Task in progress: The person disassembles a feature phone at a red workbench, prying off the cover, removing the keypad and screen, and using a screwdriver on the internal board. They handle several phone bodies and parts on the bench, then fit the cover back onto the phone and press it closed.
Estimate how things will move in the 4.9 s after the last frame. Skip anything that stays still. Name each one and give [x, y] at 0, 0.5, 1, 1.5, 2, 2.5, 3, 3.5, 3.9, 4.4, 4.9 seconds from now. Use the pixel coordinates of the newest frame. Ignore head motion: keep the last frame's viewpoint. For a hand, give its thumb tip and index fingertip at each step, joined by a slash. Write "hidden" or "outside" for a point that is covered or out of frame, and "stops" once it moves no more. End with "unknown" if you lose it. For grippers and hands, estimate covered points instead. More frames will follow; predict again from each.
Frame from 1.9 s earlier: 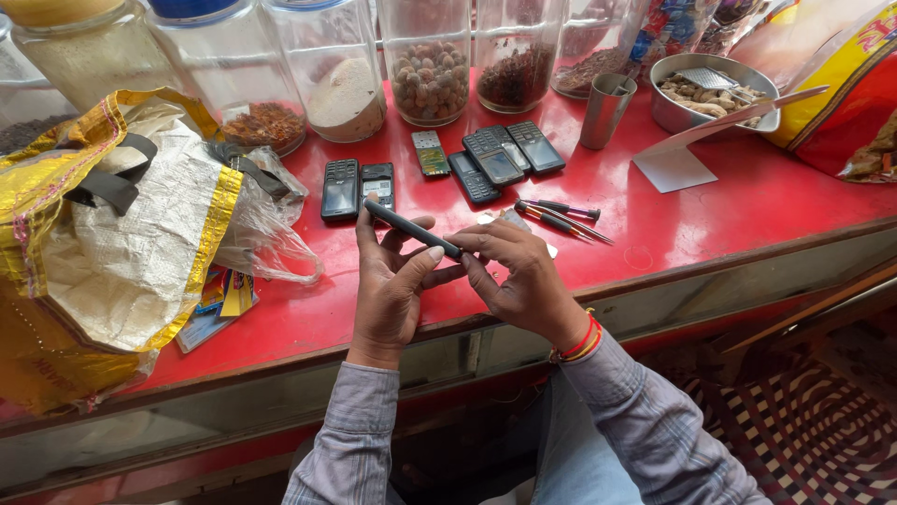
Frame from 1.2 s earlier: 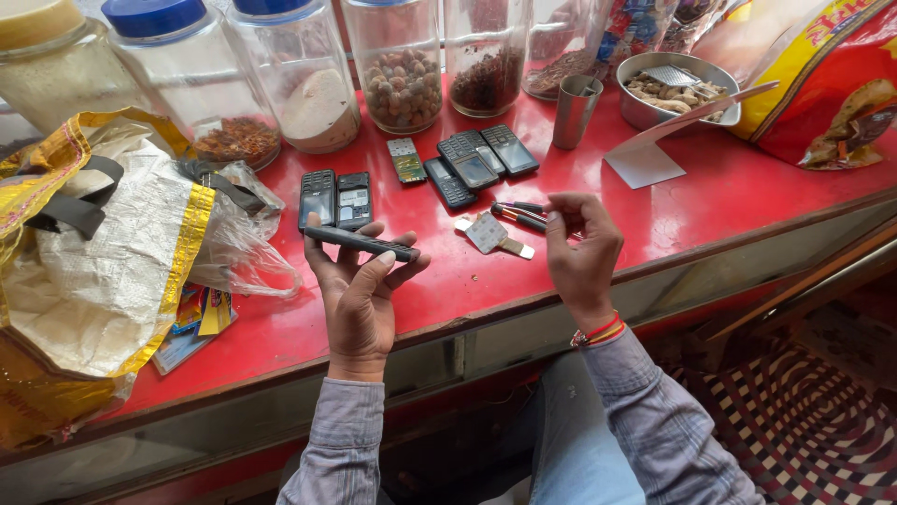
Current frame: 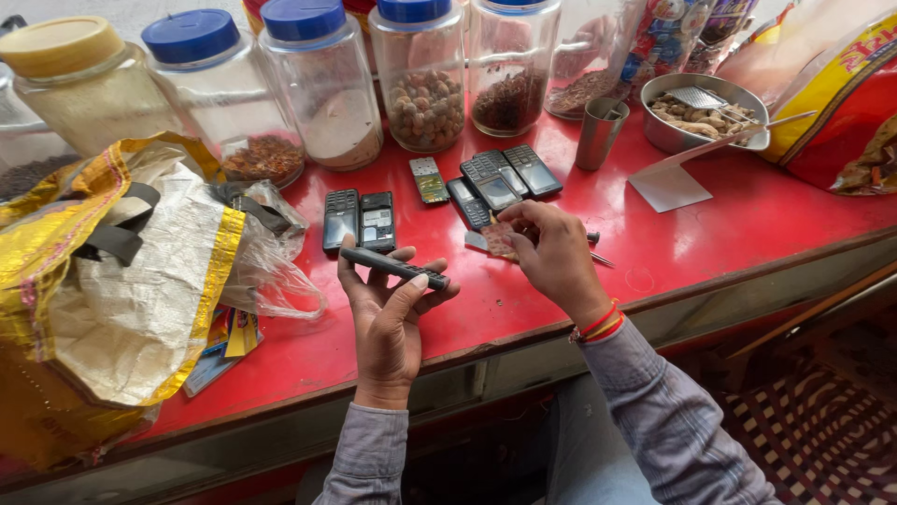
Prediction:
black phone front housing with keypad: [395, 268] [390, 267] [403, 268] [410, 265] [415, 263] [423, 272] [422, 269] [424, 275] stops
flat metal pry tool: [484, 244] [492, 252] [488, 246] [524, 222] [533, 248] [489, 286] [478, 276] [477, 272] [480, 279] [483, 287] [486, 294]
white keypad dome sheet: [500, 238] [492, 272] [492, 272] [492, 272] [492, 272] [492, 272] hidden hidden hidden hidden hidden
left hand: [420, 282]/[353, 234] [417, 283]/[351, 233] [423, 284]/[360, 229] [427, 277]/[371, 228] [434, 273]/[381, 232] [434, 269]/[379, 232] [433, 270]/[397, 251] [442, 275]/[412, 265] [448, 277]/[421, 271] [444, 281]/[419, 273] [431, 269]/[417, 251]
right hand: [510, 234]/[506, 216] [498, 230]/[490, 212] [498, 256]/[509, 246] [532, 231]/[543, 227] [533, 221]/[535, 218] [493, 271]/[473, 248] [482, 274]/[473, 260] [478, 280]/[476, 254] [480, 284]/[478, 256] [478, 284]/[469, 263] [479, 279]/[473, 285]

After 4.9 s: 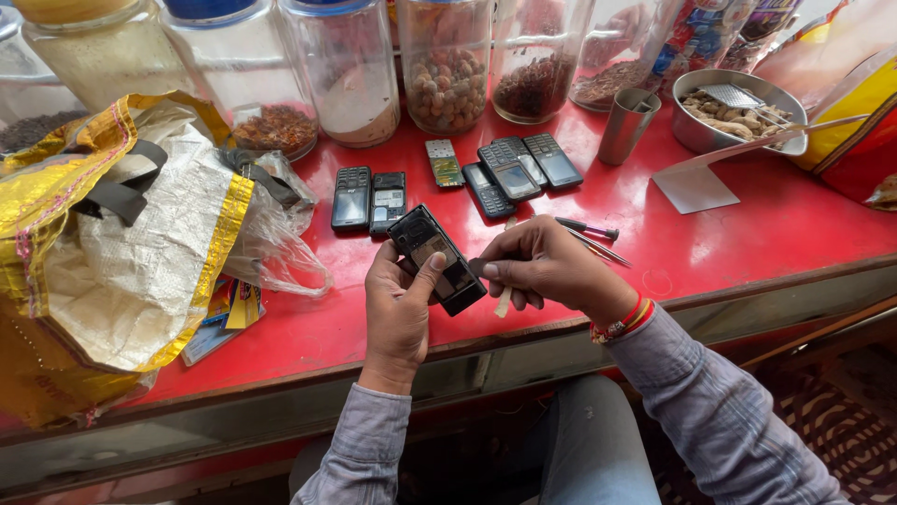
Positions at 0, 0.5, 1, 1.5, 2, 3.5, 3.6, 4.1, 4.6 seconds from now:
flat metal pry tool: [493, 285] [487, 263] [461, 246] hidden hidden [450, 228] stops
left hand: [440, 255]/[426, 236] [420, 248]/[413, 229] [431, 253]/[414, 231] [436, 258]/[422, 241] [443, 260]/[426, 242] [411, 244]/[423, 230] [411, 242]/[423, 230] [412, 247]/[424, 230] [414, 250]/[425, 236]
right hand: [487, 269]/[480, 275] [494, 271]/[489, 255] [465, 253]/[459, 242] [459, 255]/[460, 239] [462, 259]/[460, 251] [449, 232]/[446, 227] [449, 230]/[446, 225] stops

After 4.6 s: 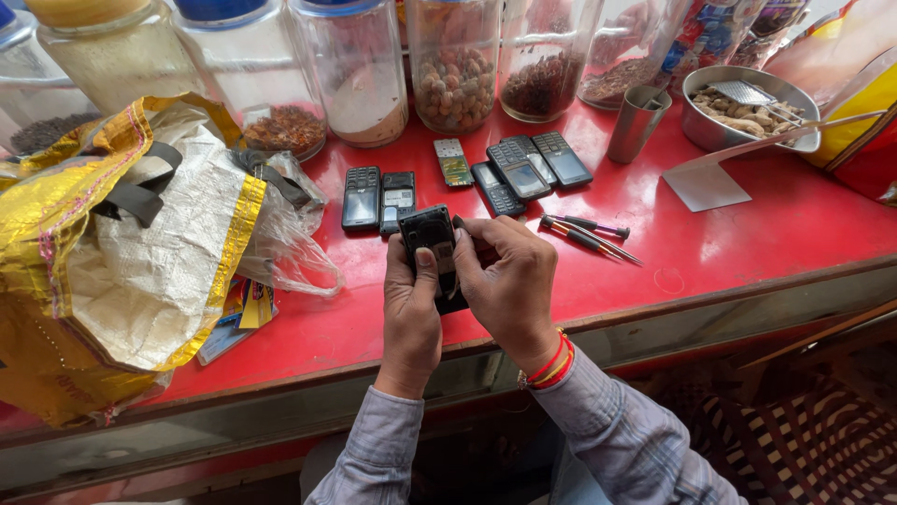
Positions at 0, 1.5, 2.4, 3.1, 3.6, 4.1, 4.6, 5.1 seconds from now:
phone circuit board with screen: hidden hidden [449, 253] [424, 261] [434, 262] stops
black phone rear frame: [433, 258] [441, 263] [433, 267] [523, 208] [557, 211] [579, 225] stops
flat metal pry tool: [458, 224] [489, 266] hidden [531, 198] [571, 236] [486, 273] [468, 266] [466, 270]
left hand: [423, 250]/[434, 235] [432, 252]/[444, 233] [413, 249]/[445, 229] [391, 243]/[430, 232] [398, 239]/[428, 221] [396, 240]/[425, 219] [401, 242]/[413, 203] [416, 247]/[410, 202]
right hand: [460, 228]/[460, 221] [468, 235]/[464, 240] [462, 245]/[462, 245] [535, 186]/[539, 180] [576, 237]/[567, 213] [497, 277]/[492, 265] [477, 274]/[476, 259] [471, 275]/[472, 259]

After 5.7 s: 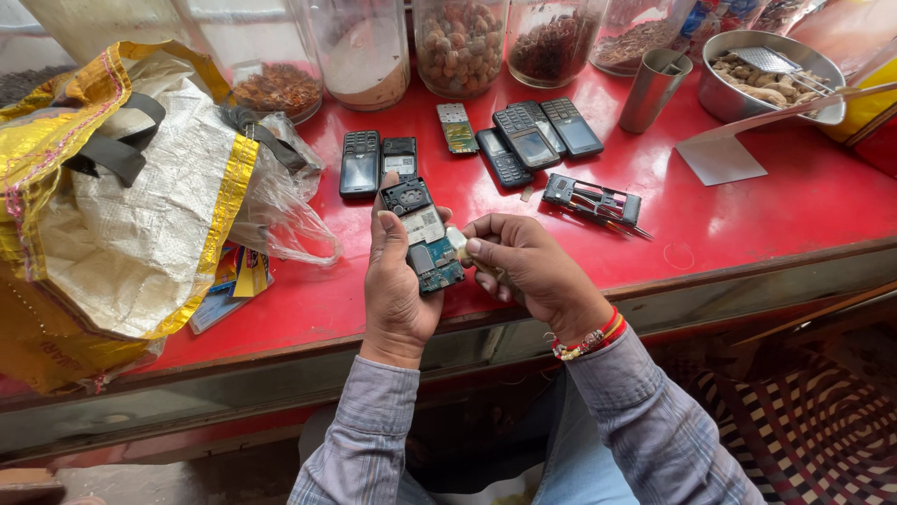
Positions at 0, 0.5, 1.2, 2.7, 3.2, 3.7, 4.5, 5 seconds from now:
black phone front housing with keypad: [418, 234] [402, 220] [373, 235] stops
phone circuit board with screen: [423, 233] [436, 233] [463, 260] stops
flat metal pry tool: [464, 248] [483, 226] [501, 260] [595, 200] stops
white keypad dome sheet: hidden hidden hidden [551, 287] [562, 341] [558, 347] [488, 272] [485, 281]
left hand: [381, 213]/[393, 175] [393, 210]/[390, 179] [383, 236]/[350, 201] [502, 314]/[427, 203] [499, 315]/[427, 206] [500, 317]/[429, 211] [493, 308]/[434, 212] [494, 307]/[437, 219]
right hand: [469, 239]/[461, 239] [455, 245]/[461, 224] [492, 260]/[492, 239] [579, 284]/[575, 276] [580, 326]/[586, 335] [581, 336]/[588, 344] [501, 264]/[501, 253] [500, 270]/[500, 264]

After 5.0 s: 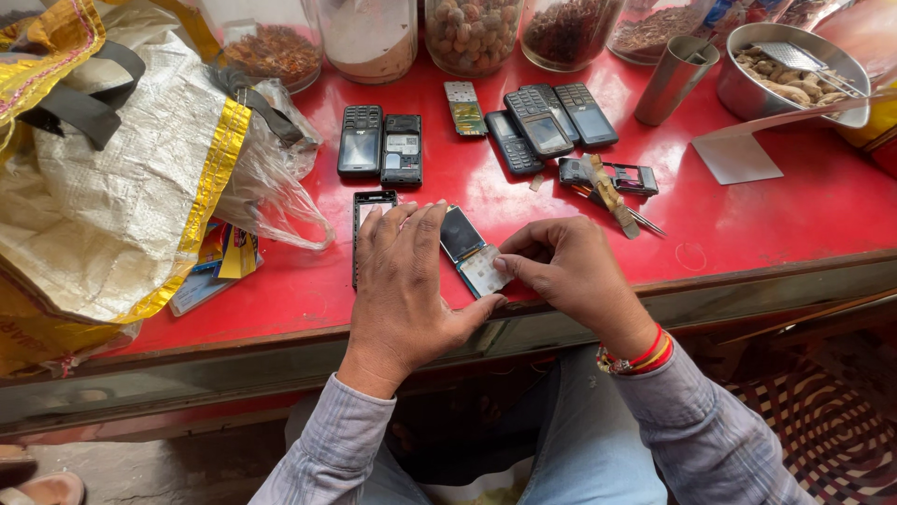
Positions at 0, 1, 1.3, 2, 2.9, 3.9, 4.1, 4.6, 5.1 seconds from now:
left hand: [494, 300]/[439, 204] [470, 272]/[442, 201] [467, 269]/[442, 200] [475, 271]/[445, 200] [473, 274]/[443, 201] [464, 274]/[434, 202] [464, 272]/[431, 199] [390, 227]/[326, 209] [376, 238]/[338, 231]
right hand: [501, 261]/[501, 256] [494, 251]/[497, 249] [495, 253]/[498, 250] [499, 255]/[504, 248] [498, 257]/[503, 248] [486, 254]/[492, 244] [488, 255]/[492, 247] [485, 250]/[488, 246] [488, 246]/[490, 242]

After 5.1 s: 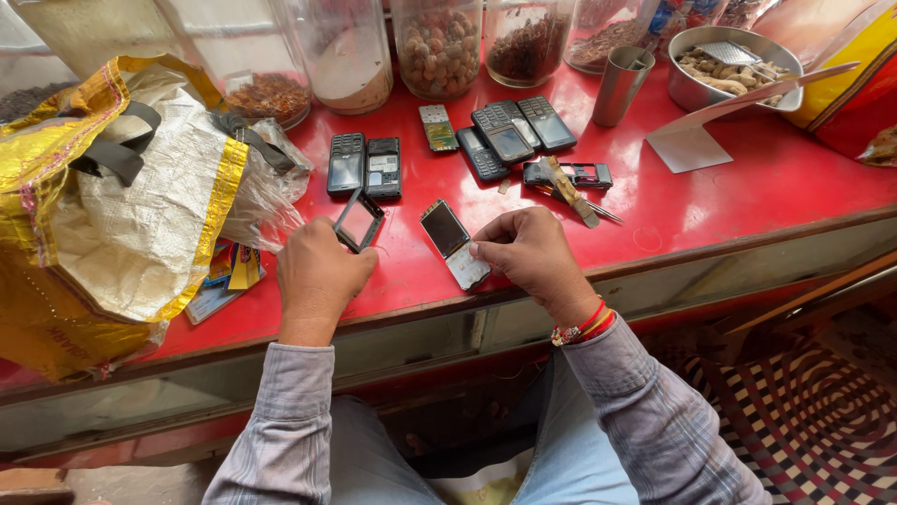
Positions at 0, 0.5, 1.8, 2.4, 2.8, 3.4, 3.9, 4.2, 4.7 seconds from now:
black phone front housing with keypad: [356, 226] [379, 225] [431, 231] [421, 224] [408, 246] [406, 253] [412, 256] [414, 254] [417, 246]
phone circuit board with screen: [455, 245] [455, 245] [431, 225] [440, 235] [435, 246] stops
white keypad dome sheet: [468, 265] [466, 268] hidden [443, 271] [441, 274] [441, 276] hidden hidden hidden
left hand: [372, 251]/[337, 247] [396, 235]/[384, 228] [474, 248]/[389, 202] [430, 237]/[439, 218] [413, 259]/[429, 229] [415, 276]/[427, 232] [426, 278]/[421, 219] [431, 277]/[420, 218] [443, 282]/[385, 189]
right hand: [474, 249]/[476, 245] [474, 252]/[474, 250] [462, 253]/[459, 253] [457, 256]/[459, 247] [453, 268]/[461, 259] [453, 276]/[460, 264] [448, 279]/[456, 266] [450, 277]/[457, 266] [442, 281]/[448, 267]

